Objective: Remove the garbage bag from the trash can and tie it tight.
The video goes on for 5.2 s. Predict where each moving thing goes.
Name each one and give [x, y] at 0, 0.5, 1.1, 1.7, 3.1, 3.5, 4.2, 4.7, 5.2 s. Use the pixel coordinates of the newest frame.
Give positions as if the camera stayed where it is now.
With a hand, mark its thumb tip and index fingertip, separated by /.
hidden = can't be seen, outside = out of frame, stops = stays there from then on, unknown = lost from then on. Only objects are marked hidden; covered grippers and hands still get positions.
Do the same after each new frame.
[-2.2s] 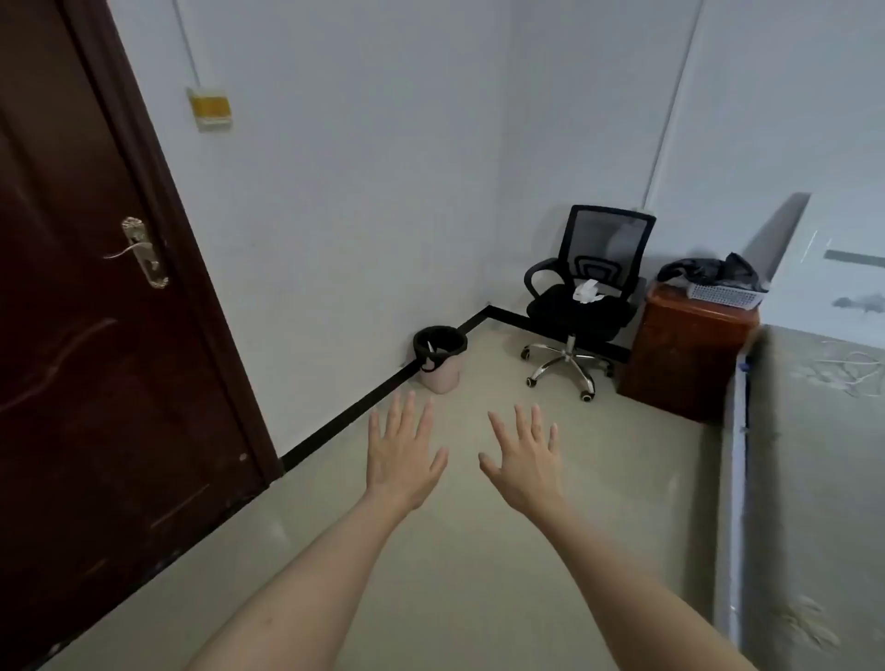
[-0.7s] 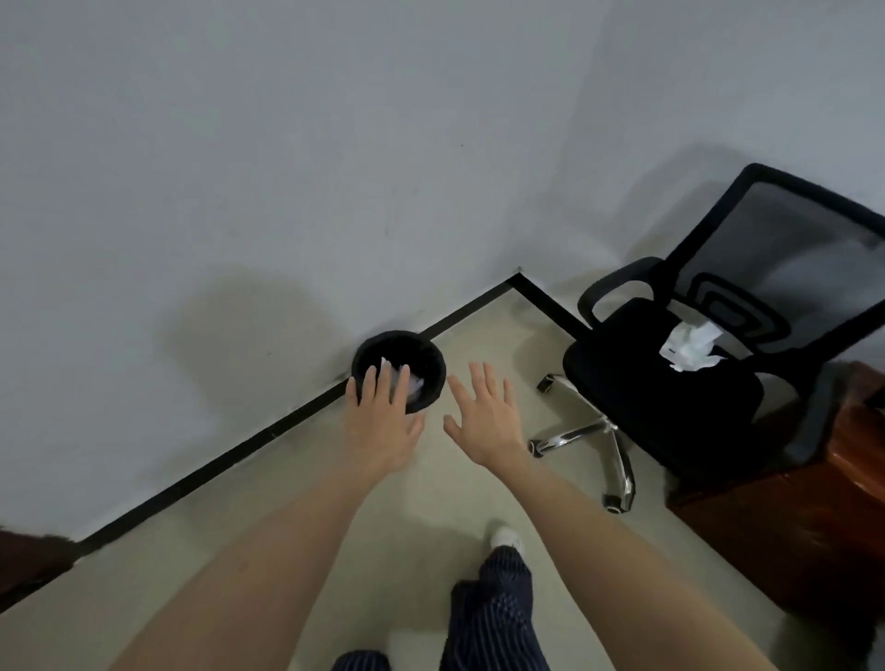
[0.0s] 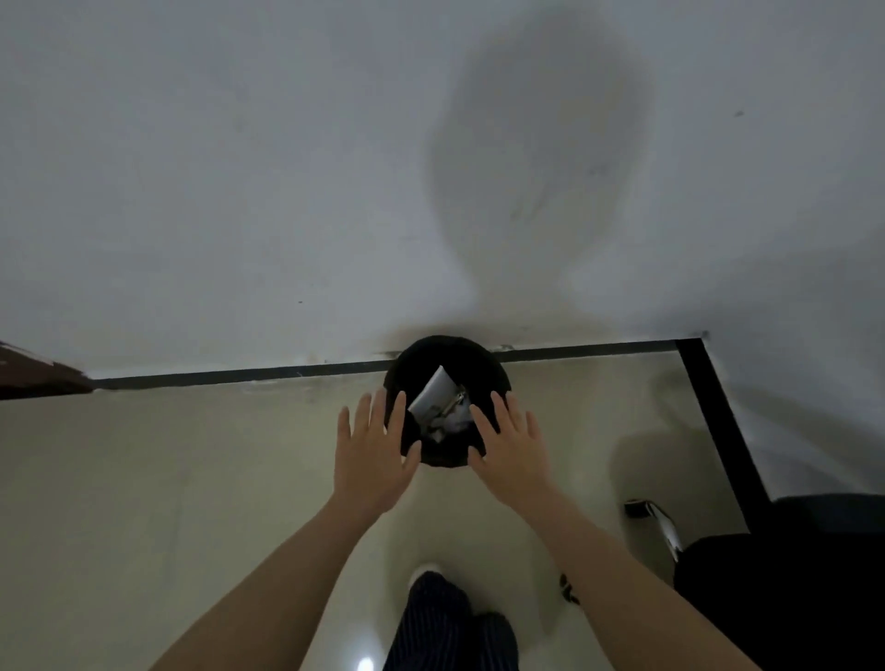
filled black garbage bag: [447, 398] [447, 398] [444, 411] [464, 436] [454, 426] [450, 423] [453, 426] [454, 414] [450, 428]
left hand: [417, 443]/[395, 413] [396, 393]/[390, 376] [379, 425]/[379, 418] [423, 409]/[415, 384] [458, 369]/[463, 364] [447, 371]/[445, 365] [444, 406]/[451, 408] unknown
right hand: [471, 449]/[475, 413] [491, 396]/[483, 380] [510, 385]/[503, 379] [509, 388]/[501, 371] [454, 381]/[448, 375] [463, 364]/[453, 366] [486, 346]/[487, 355] [513, 345]/[513, 349] [531, 340]/[527, 342]

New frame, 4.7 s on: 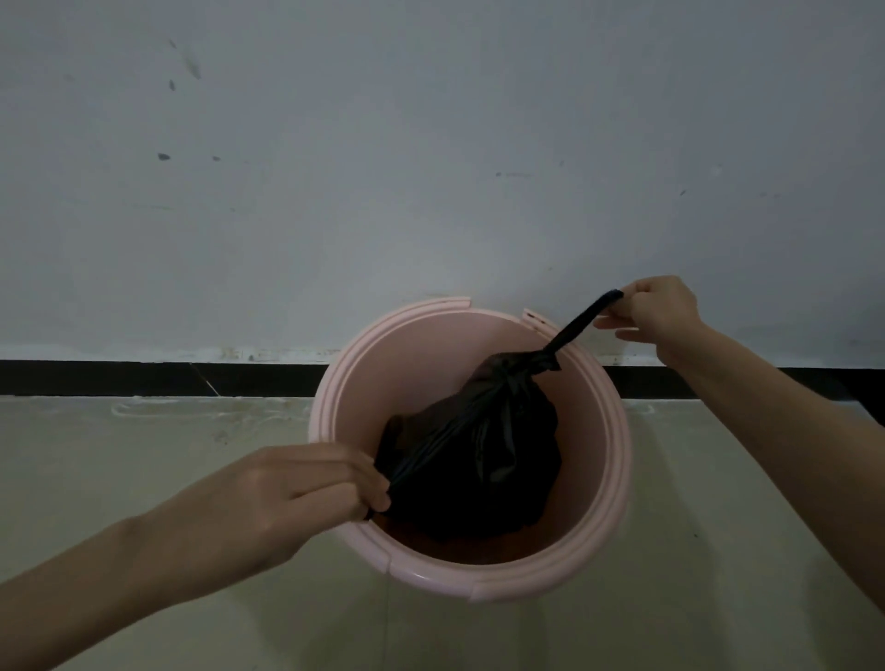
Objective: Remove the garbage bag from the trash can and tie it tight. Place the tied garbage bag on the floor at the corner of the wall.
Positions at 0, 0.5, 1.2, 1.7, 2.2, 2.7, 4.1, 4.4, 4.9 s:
filled black garbage bag: [473, 450] [459, 452] [484, 426] [470, 467] [469, 473] [497, 427] hidden hidden hidden
right hand: [602, 302]/[605, 305] [643, 290]/[638, 286] [652, 276]/[664, 279] [533, 211]/[537, 214] [481, 233]/[477, 214] [550, 92]/[550, 67] unknown

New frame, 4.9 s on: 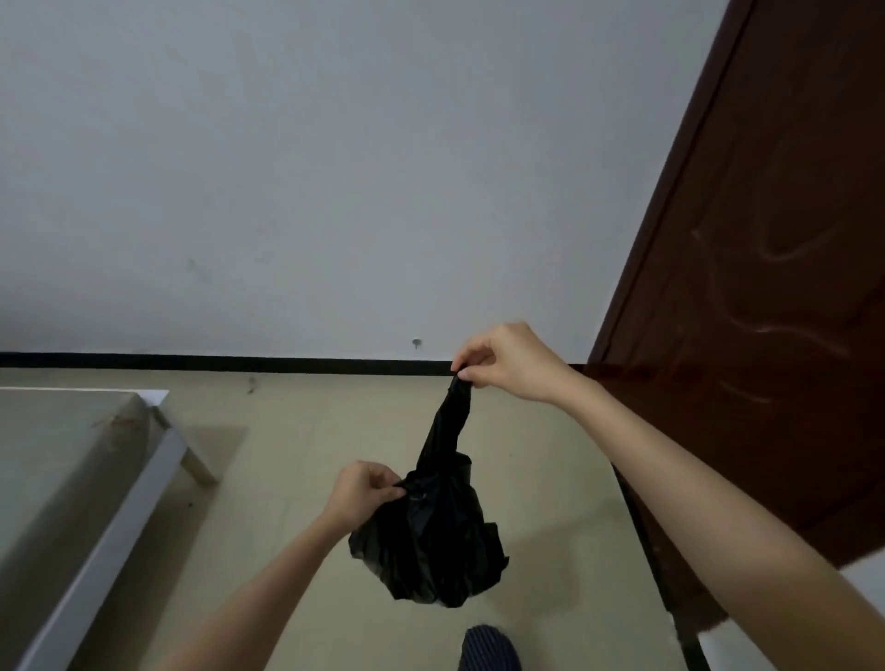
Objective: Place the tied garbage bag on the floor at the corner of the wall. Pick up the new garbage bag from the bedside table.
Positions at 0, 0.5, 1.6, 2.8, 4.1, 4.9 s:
filled black garbage bag: [431, 530] [386, 340] [386, 345] [392, 303] hidden hidden
left hand: [401, 495]/[402, 494] [368, 351]/[368, 339] [373, 349]/[375, 351] [389, 318]/[393, 303] outside unknown
right hand: [465, 374]/[455, 370] [393, 260]/[387, 258] [388, 307]/[384, 308] [408, 313]/[414, 299] outside unknown

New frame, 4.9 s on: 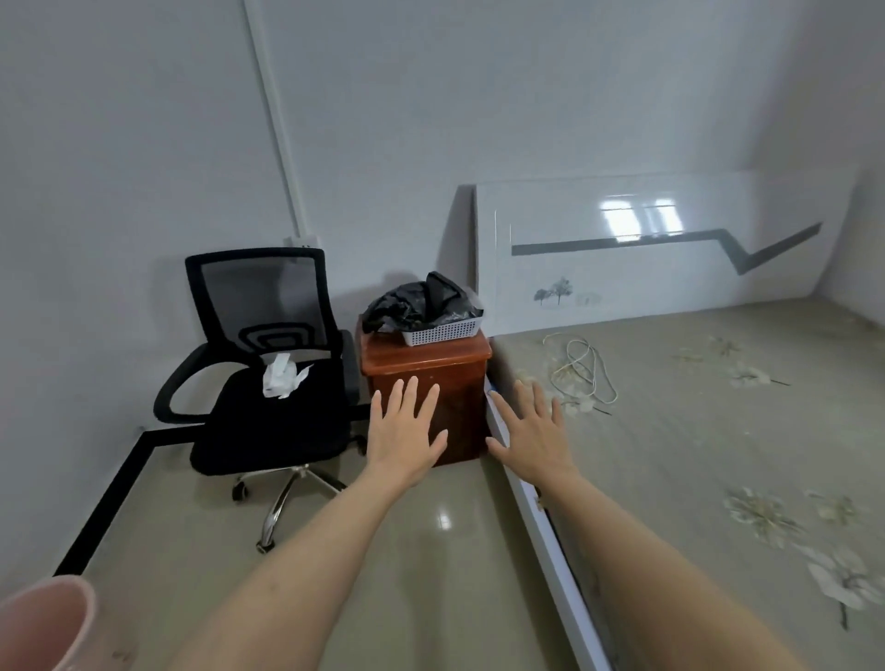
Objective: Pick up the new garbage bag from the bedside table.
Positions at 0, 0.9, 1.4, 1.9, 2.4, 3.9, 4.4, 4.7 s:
empty black garbage bag: [419, 304] [419, 304] [419, 304] [425, 309] [403, 283] [87, 472] outside outside
left hand: [445, 425]/[434, 378] [412, 309]/[402, 295] [393, 313]/[382, 305] [381, 314]/[367, 319] [351, 281]/[349, 279] outside outside outside
right hand: [486, 430]/[496, 383] [433, 302]/[431, 284] [405, 298]/[392, 286] [380, 305]/[368, 302] [363, 274]/[360, 276] outside outside outside

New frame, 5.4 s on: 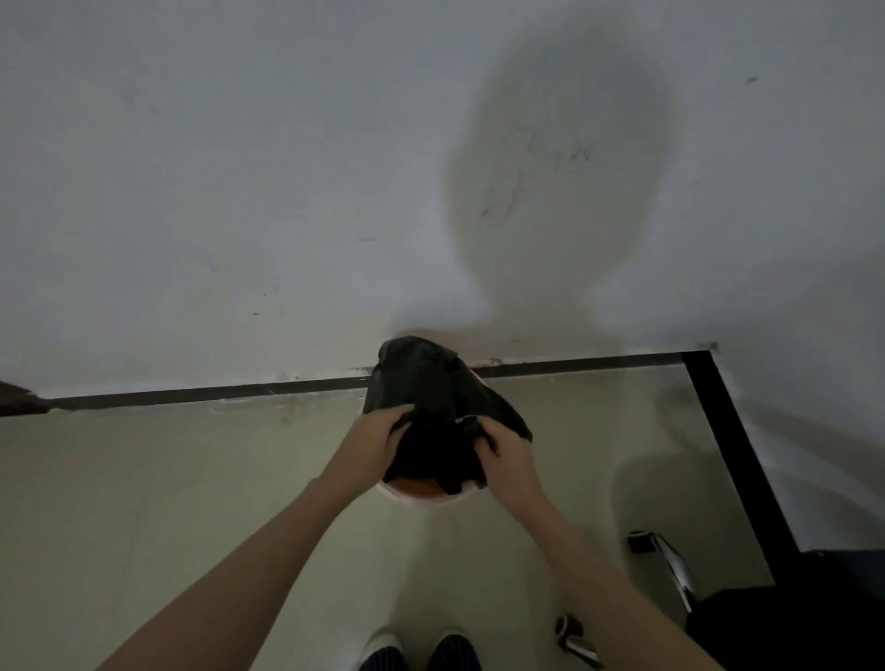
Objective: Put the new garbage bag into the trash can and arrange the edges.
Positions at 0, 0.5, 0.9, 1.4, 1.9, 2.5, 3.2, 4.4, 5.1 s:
empty black garbage bag: [437, 408] [432, 467] [435, 412] [429, 448] [429, 465] [431, 466] [447, 484] [426, 474] [424, 485]
left hand: [405, 418]/[412, 403] [414, 535]/[418, 534] [418, 392]/[423, 371] [411, 399]/[418, 394] [377, 425]/[398, 402] [416, 424]/[433, 412] [410, 472]/[433, 447] [323, 487]/[355, 476] [353, 448]/[356, 434]
right hand: [478, 434]/[463, 423] [444, 529]/[425, 526] [465, 398]/[457, 386] [452, 401]/[446, 402] [486, 417]/[476, 414] [456, 414]/[442, 407] [501, 510]/[497, 494] [487, 514]/[479, 503] [507, 480]/[498, 472]

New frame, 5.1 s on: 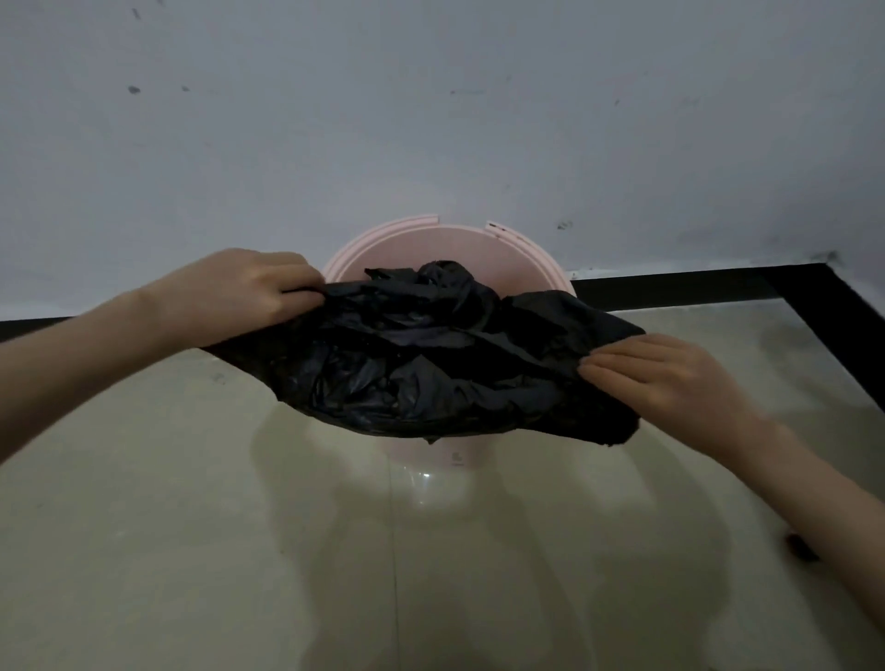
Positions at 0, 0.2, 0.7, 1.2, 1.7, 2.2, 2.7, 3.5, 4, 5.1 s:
empty black garbage bag: [442, 360] [441, 358] [440, 369] [451, 331] [445, 322] [430, 321] [445, 389] [452, 333] [459, 384] [456, 420]
pink plastic trash can: [445, 339] [445, 339] [445, 339] [445, 339] [426, 395] [443, 388] [457, 453] [472, 520] stops
left hand: [294, 296]/[306, 294] [281, 326]/[292, 317] [448, 339]/[466, 314] [485, 218]/[478, 219] [439, 213]/[434, 218] [360, 240]/[379, 230] [372, 332]/[393, 294] [318, 423]/[354, 380] [269, 428]/[311, 414] [176, 554]/[264, 509]
right hand: [609, 366]/[585, 358] [619, 358]/[604, 354] [576, 352]/[571, 324] [595, 254]/[578, 248] [552, 293]/[536, 284] [428, 228]/[405, 218] [445, 297]/[429, 302] [356, 373]/[353, 353] [291, 505]/[295, 466] [273, 627]/[277, 576]

